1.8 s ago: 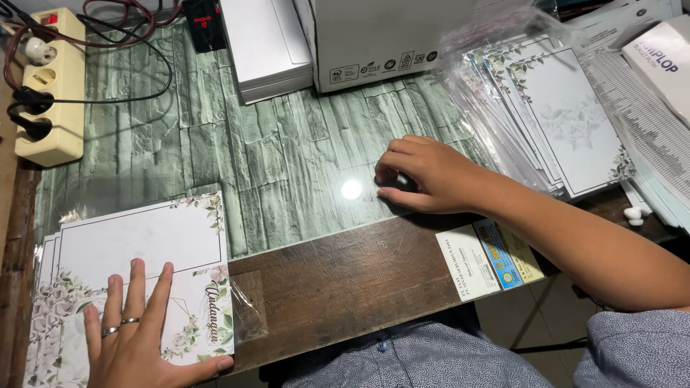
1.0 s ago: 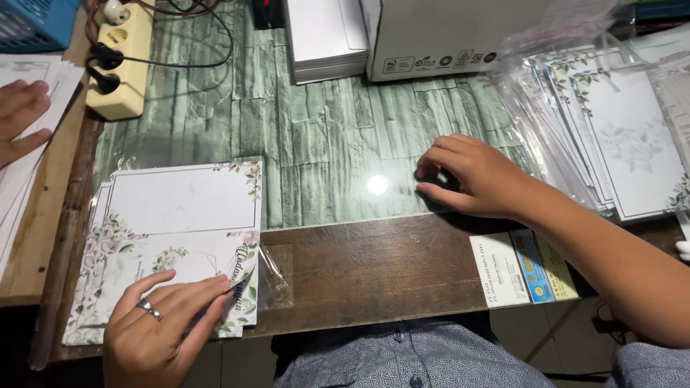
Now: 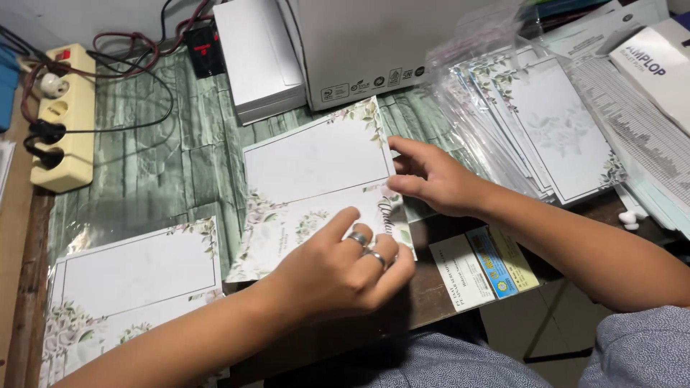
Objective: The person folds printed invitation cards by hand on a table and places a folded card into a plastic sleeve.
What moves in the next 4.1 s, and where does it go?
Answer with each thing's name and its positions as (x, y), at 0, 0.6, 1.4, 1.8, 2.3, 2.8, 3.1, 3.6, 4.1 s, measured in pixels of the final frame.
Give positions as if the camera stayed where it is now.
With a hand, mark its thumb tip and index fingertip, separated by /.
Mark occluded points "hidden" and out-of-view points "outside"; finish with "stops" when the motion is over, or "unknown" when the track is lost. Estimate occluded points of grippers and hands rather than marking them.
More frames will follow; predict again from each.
white floral invitation card: (320, 194) (332, 171) (332, 166) (341, 177) (336, 204) (333, 184) (341, 185) (336, 193) (342, 190)
left hand: (392, 245)/(389, 251) (307, 224)/(280, 155) (301, 226)/(255, 134) (299, 237)/(261, 146) (303, 253)/(286, 149) (302, 256)/(288, 154) (308, 243)/(284, 151) (317, 239)/(283, 151) (312, 212)/(292, 174)
right hand: (386, 181)/(363, 155) (391, 152)/(381, 132) (400, 147)/(391, 114) (402, 150)/(383, 129) (389, 181)/(390, 130) (386, 180)/(374, 164) (389, 193)/(400, 218) (386, 228)/(415, 251) (388, 188)/(398, 208)

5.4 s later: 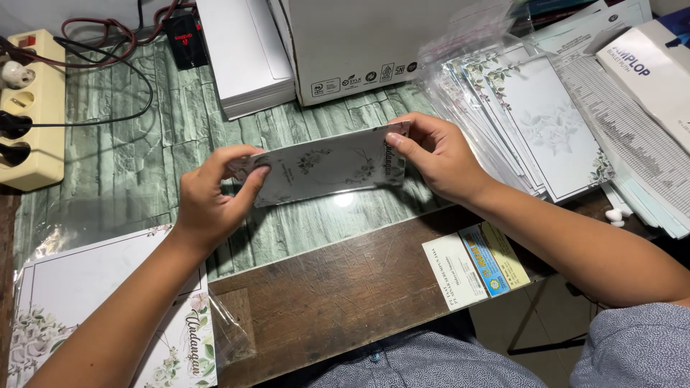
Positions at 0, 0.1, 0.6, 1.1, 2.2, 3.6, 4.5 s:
white floral invitation card: (326, 167) (325, 170) (328, 196) (366, 266) (340, 227) (349, 216) (347, 215)
left hand: (262, 172)/(257, 156) (263, 165)/(249, 136) (263, 165)/(270, 160) (328, 225)/(332, 223) (303, 201)/(286, 208) (334, 250)/(335, 188) (336, 259)/(329, 181)
right hand: (388, 137)/(380, 131) (388, 136)/(379, 131) (383, 164)/(371, 146) (368, 231)/(364, 243) (377, 164)/(366, 158) (363, 224)/(349, 170) (361, 236)/(356, 167)

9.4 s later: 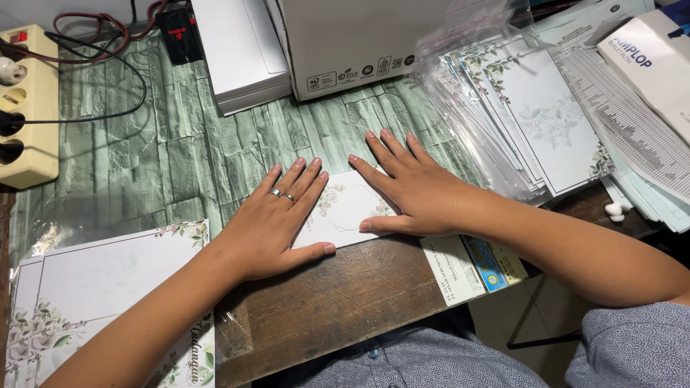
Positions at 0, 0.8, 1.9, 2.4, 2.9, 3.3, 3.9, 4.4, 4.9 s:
left hand: (334, 253)/(328, 177) (334, 253)/(328, 177) (335, 252)/(328, 176) (335, 253)/(329, 177) (335, 253)/(329, 177) (334, 253)/(328, 177) (334, 253)/(328, 176) (334, 253)/(328, 177) (331, 239)/(327, 175)

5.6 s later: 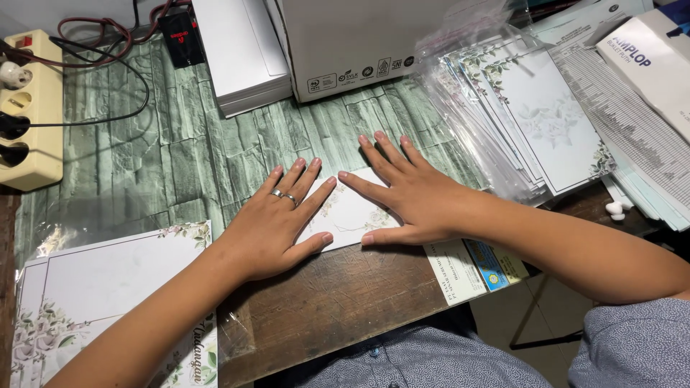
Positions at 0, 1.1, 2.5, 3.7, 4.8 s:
left hand: (332, 239)/(335, 181) (333, 244)/(330, 177) (333, 245)/(331, 178) (335, 253)/(331, 178) (332, 240)/(331, 176)
right hand: (361, 245)/(343, 173) (365, 215)/(352, 165) (365, 240)/(352, 167) (366, 215)/(352, 166) (365, 228)/(352, 180)

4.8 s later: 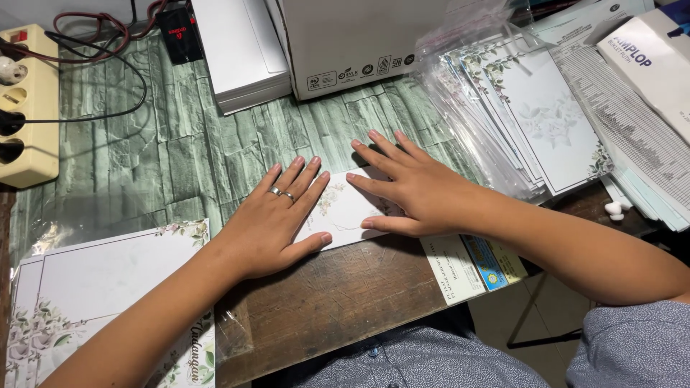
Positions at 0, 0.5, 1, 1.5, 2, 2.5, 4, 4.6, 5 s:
right hand: (364, 227)/(351, 179) (361, 234)/(349, 212) (365, 213)/(365, 197) (368, 201)/(371, 184) (371, 189)/(374, 171) (370, 193)/(371, 168) (369, 199)/(368, 170) (362, 223)/(359, 158) (362, 218)/(345, 174)

